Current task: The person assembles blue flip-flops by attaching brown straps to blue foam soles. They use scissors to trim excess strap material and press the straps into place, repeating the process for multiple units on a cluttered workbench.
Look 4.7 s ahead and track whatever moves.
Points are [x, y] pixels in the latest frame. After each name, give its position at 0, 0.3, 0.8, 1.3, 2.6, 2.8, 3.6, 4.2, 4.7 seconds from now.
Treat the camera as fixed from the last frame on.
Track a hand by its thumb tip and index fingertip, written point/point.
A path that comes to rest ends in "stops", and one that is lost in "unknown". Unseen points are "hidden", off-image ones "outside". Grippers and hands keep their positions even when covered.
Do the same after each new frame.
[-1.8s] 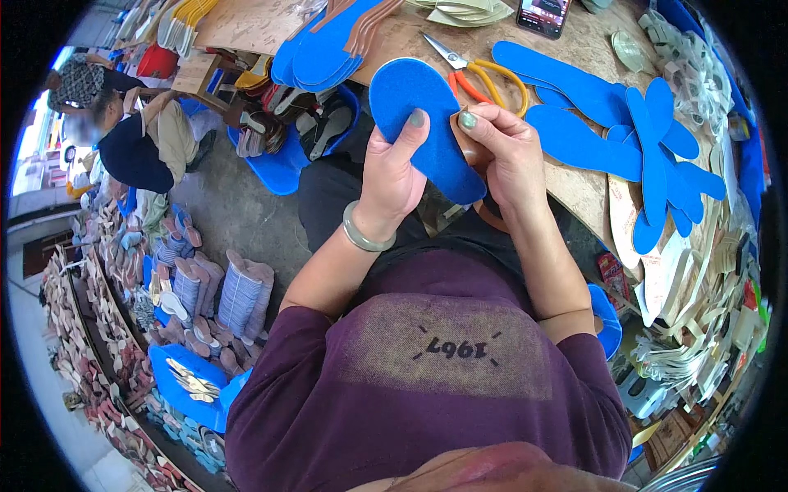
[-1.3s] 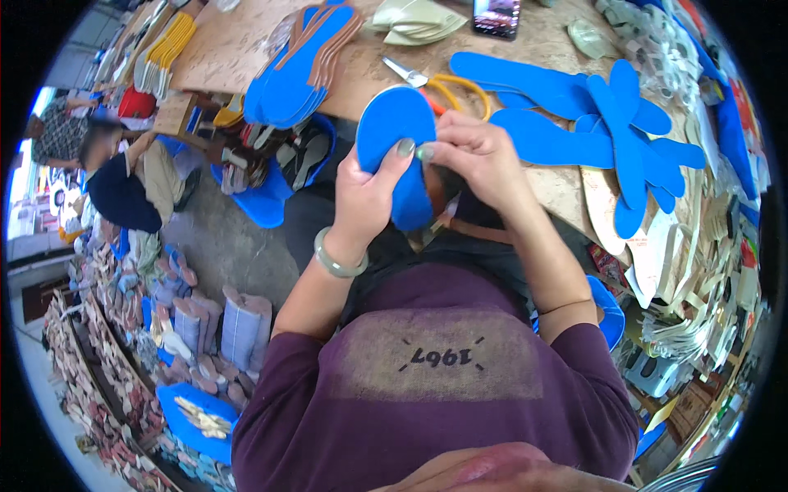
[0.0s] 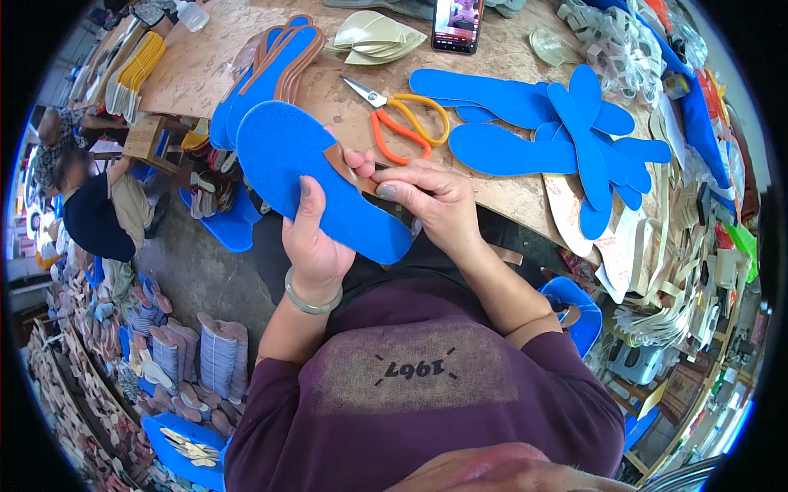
blue foam insole: [320, 187] [323, 190] [320, 189] [320, 186] [381, 172] [367, 158] [294, 175] [277, 189] [284, 193]
brown edging strip: [359, 182] [357, 185] [357, 187] [354, 184] [405, 206] [405, 210] [317, 156] [299, 176] [302, 180]
left hand: [301, 179]/[326, 132] [306, 184]/[330, 133] [311, 186]/[332, 138] [315, 181]/[332, 135] [383, 155]/[403, 153] [388, 182]/[396, 169] [312, 175]/[323, 140] [295, 197]/[308, 155] [323, 191]/[326, 165]
right hand: [382, 194]/[375, 179] [374, 203]/[366, 190] [380, 202]/[372, 194] [379, 203]/[371, 194] [394, 154]/[393, 169] [382, 157]/[385, 168] [383, 200]/[378, 185] [375, 224]/[369, 213] [370, 214]/[365, 204]

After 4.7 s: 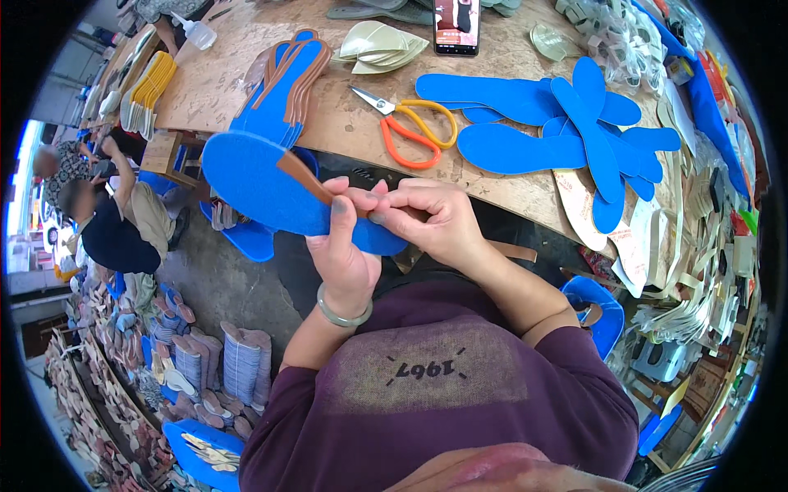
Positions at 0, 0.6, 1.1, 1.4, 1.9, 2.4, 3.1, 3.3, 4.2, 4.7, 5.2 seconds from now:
blue foam insole: [299, 199] [296, 195] [274, 207] [410, 174] [397, 212] [387, 190] [377, 194] [373, 191] [350, 198] [326, 208] [325, 203]
brown edging strip: [315, 187] [327, 194] [387, 170] [423, 158] [410, 145] [368, 118] [339, 128] [320, 133] [313, 158] [291, 170] [299, 163]
left hand: [335, 196]/[337, 171] [342, 199]/[351, 173] [390, 199]/[383, 184] [407, 185]/[409, 176] [423, 167]/[435, 168] [366, 132]/[392, 125] [357, 142]/[364, 126] [362, 146]/[342, 119] [367, 182]/[377, 171] [330, 189]/[347, 184] [350, 188]/[360, 184]
right hand: [382, 216]/[377, 207] [390, 221]/[390, 215] [397, 198]/[396, 186] [437, 136]/[425, 126] [442, 131]/[445, 120] [413, 139]/[405, 128] [387, 168]/[380, 165] [392, 171]/[384, 163] [399, 185]/[389, 178] [400, 203]/[393, 194] [388, 213]/[391, 204]

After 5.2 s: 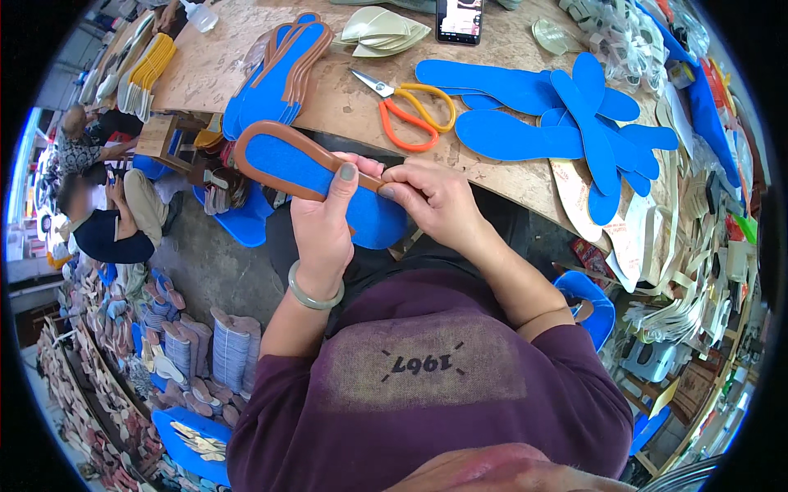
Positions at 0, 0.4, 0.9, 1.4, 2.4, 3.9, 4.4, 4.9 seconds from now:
blue foam insole: [320, 181] [320, 178] [329, 134] [337, 144] [379, 180] [352, 163] [303, 178] [335, 185]
brown edging strip: [295, 139] [299, 143] [329, 102] [347, 115] [393, 158] [347, 131] [274, 153] [313, 142]
orange and yellow scissors: [401, 105] [401, 105] [401, 105] [401, 105] [398, 104] [460, 222] [395, 103] [423, 96]
left hand: [346, 165]/[356, 162] [357, 173]/[361, 164] [350, 122]/[360, 108] [370, 144]/[374, 130] [420, 186]/[420, 177] [403, 171]/[399, 158] [324, 168]/[327, 147] [360, 172]/[371, 151]
right hand: [383, 193]/[386, 184] [380, 196]/[380, 188] [412, 117]/[392, 107] [420, 118]/[405, 105] [431, 111]/[432, 76] [442, 257]/[458, 215] [394, 109]/[405, 105] [382, 190]/[385, 183]

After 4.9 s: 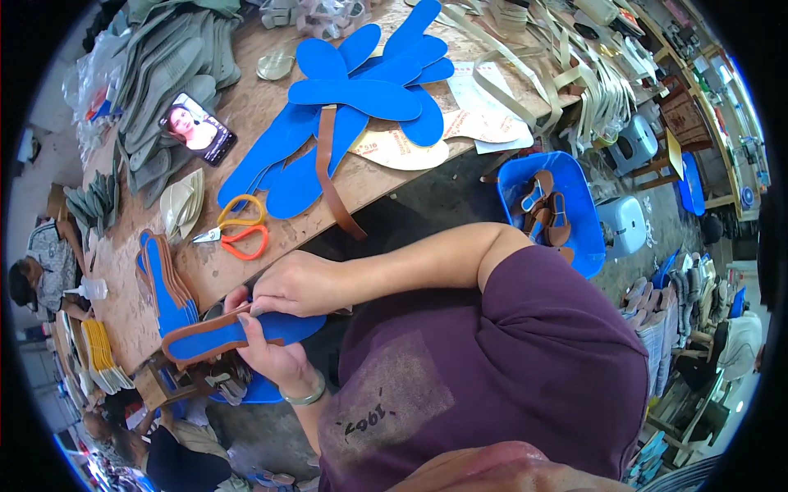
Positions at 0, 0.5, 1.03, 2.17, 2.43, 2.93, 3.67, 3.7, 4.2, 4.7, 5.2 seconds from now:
blue foam insole: [240, 335] [255, 299] [234, 242] [179, 296] stops
brown edging strip: [203, 326] [219, 283] [211, 208] [178, 270] stops
blue foam insole: [355, 96] [355, 96] [355, 96] [355, 96] [355, 96] [348, 93] [271, 258] [288, 258] [235, 275] [240, 271] [240, 281]
brown edging strip: [326, 172] [326, 172] [326, 172] [301, 222] [271, 252] [284, 255] [304, 232] [278, 216] [291, 220] [278, 240] [280, 252]
left hand: [240, 315]/[237, 294] [253, 286]/[265, 269] [217, 275]/[240, 251] [297, 240]/[336, 210] [241, 257]/[250, 223] [270, 260]/[292, 241] [276, 257]/[280, 227] [295, 261]/[294, 233] [221, 269]/[231, 240] [232, 266]/[230, 243] [244, 278]/[234, 256]
right hand: [260, 312]/[262, 304] [275, 287]/[273, 292] [261, 260]/[261, 268] [297, 204]/[277, 198] [309, 254]/[287, 250] [328, 97]/[314, 72] [300, 228]/[283, 230] [299, 229]/[283, 231] [254, 210]/[239, 203] [246, 229]/[239, 228] [250, 241]/[251, 245]

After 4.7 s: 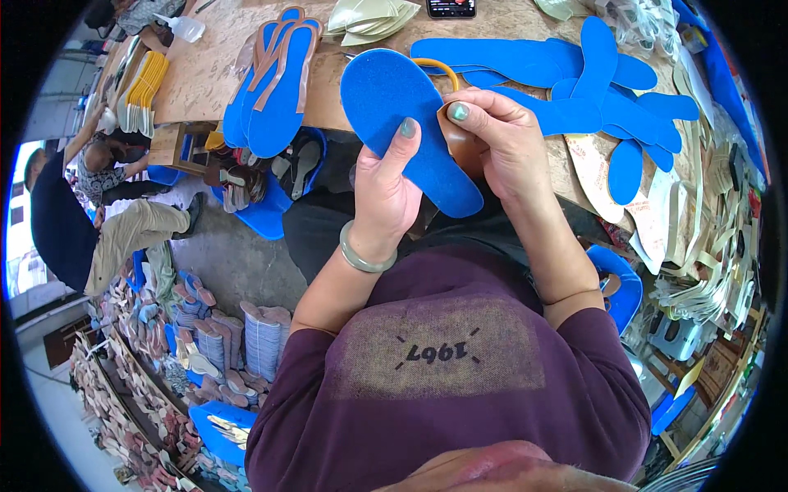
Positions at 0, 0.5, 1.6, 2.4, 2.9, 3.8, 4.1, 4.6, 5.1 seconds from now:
blue foam insole: [411, 135] [403, 146] [344, 171] [372, 165] [387, 159] [270, 197] [247, 225] [250, 195] [223, 216]
brown edging strip: [461, 141] [457, 155] [403, 151] [401, 148] [423, 199] [308, 171] [304, 198] [288, 170] [248, 196]
left hand: [404, 122]/[416, 98] [410, 146]/[414, 114] [339, 146]/[365, 111] [368, 143]/[389, 113] [395, 159]/[409, 136] [309, 189]/[315, 158] [302, 222]/[311, 179] [284, 206]/[303, 160] [260, 210]/[271, 179]
right hand: [456, 107]/[445, 97] [454, 122]/[447, 125] [413, 160]/[405, 150] [408, 175]/[414, 174] [405, 146]/[404, 151] [394, 194]/[385, 178] [399, 208]/[391, 192] [377, 199]/[378, 189] [396, 207]/[386, 189]

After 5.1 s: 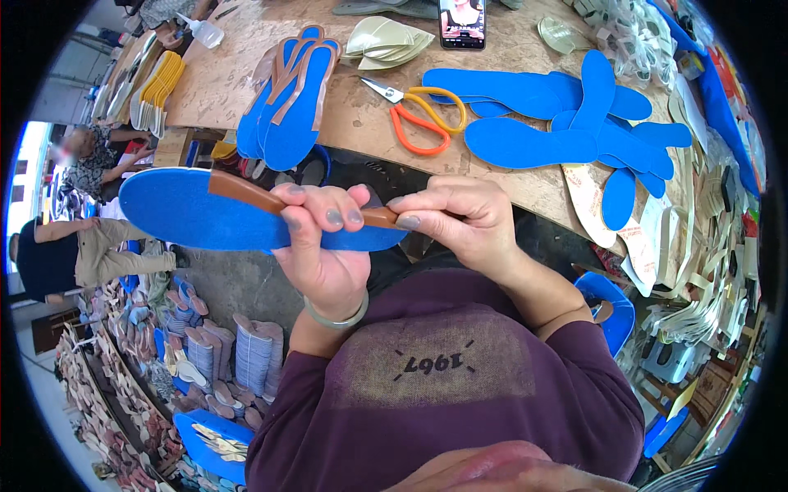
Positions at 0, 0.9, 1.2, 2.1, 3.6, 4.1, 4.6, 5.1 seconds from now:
blue foam insole: [259, 215] [353, 172] [366, 183] [403, 214] [360, 193] [341, 207] [342, 203] [328, 190]
brown edging strip: [271, 203] [386, 164] [392, 159] [409, 144] [316, 139] [295, 159] [296, 158] [297, 153]
left hand: [280, 218]/[293, 190] [413, 243]/[407, 221] [392, 186]/[386, 168] [422, 168]/[438, 164] [355, 159]/[375, 153] [315, 171]/[340, 164] [320, 170]/[342, 164] [368, 176]/[372, 163]
right hand: [405, 226]/[397, 209] [438, 181]/[443, 171] [398, 175]/[395, 156] [448, 137]/[443, 127] [400, 166]/[391, 158] [409, 189]/[400, 181] [402, 194]/[397, 187] [386, 187]/[380, 171]

